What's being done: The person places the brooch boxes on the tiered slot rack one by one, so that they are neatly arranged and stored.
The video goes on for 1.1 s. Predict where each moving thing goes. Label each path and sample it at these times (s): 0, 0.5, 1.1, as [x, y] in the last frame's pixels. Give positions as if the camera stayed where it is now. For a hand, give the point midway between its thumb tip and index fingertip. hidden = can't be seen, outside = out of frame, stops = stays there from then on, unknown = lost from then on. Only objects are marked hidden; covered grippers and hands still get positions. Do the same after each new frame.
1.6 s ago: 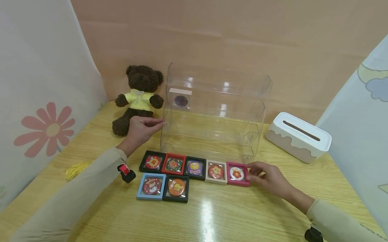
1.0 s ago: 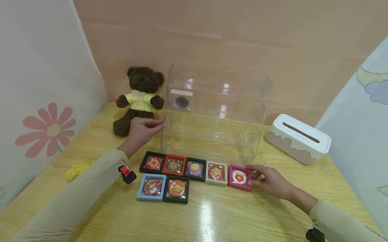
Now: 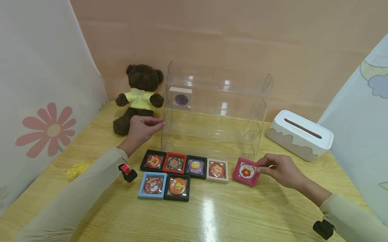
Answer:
magenta brooch box with flower badge: [247, 172] [253, 153] [246, 121]
right hand: [261, 172] [271, 155] [266, 122]

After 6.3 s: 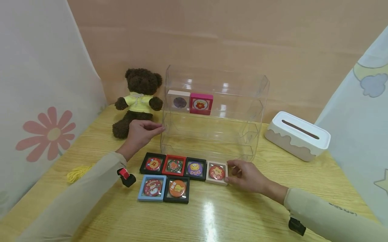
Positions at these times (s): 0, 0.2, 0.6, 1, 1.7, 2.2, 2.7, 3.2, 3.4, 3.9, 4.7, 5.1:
cream brooch box with red star badge: [217, 173] [217, 173] [218, 174] [217, 174] [218, 173] [222, 171] [228, 162] [235, 143] [236, 135] [235, 113] [228, 101] [223, 105]
right hand: [230, 174] [229, 174] [229, 174] [228, 175] [229, 176] [236, 173] [244, 163] [252, 144] [253, 135] [252, 112] [244, 99] [238, 101]

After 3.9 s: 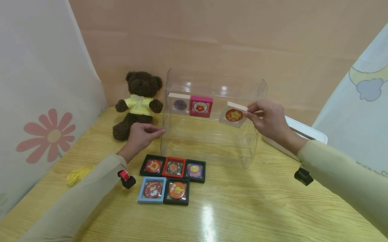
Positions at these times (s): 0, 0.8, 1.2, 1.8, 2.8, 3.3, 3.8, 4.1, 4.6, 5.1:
cream brooch box with red star badge: [234, 115] [227, 103] [223, 107] stops
right hand: [251, 114] [243, 101] [237, 104] [236, 106] [242, 119] [228, 153] [218, 176] [213, 176] [208, 171] [208, 171]

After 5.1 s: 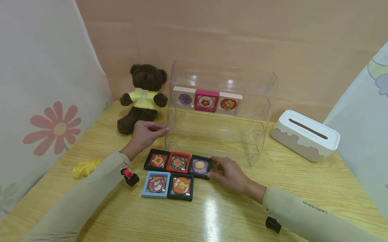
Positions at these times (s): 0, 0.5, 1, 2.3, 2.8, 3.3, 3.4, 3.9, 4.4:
black brooch box with purple badge: [200, 167] [200, 167] [202, 167] [228, 149] [243, 123] [256, 103] [257, 100] [262, 91] [259, 92]
right hand: [212, 168] [211, 167] [213, 170] [243, 147] [259, 119] [273, 98] [275, 94] [281, 85] [278, 84]

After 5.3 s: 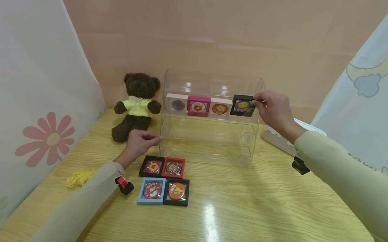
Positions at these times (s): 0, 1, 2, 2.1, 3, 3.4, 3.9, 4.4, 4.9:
black brooch box with orange badge: [176, 192] [176, 192] [176, 192] [176, 192] [176, 192] [177, 191] [177, 193] [184, 197] [195, 199]
right hand: [258, 100] [256, 105] [248, 113] [242, 119] [193, 184] [187, 191] [187, 193] [193, 198] [204, 197]

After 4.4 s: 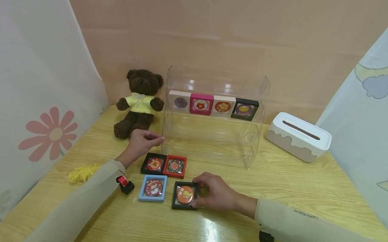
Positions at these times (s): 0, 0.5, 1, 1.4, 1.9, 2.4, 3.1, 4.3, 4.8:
black brooch box with orange badge: [185, 195] [196, 198] [202, 191] [206, 179] [210, 162] [206, 148] [195, 125] [181, 122] [178, 124]
right hand: [194, 197] [205, 196] [213, 188] [219, 176] [224, 162] [221, 147] [209, 124] [191, 119] [187, 121]

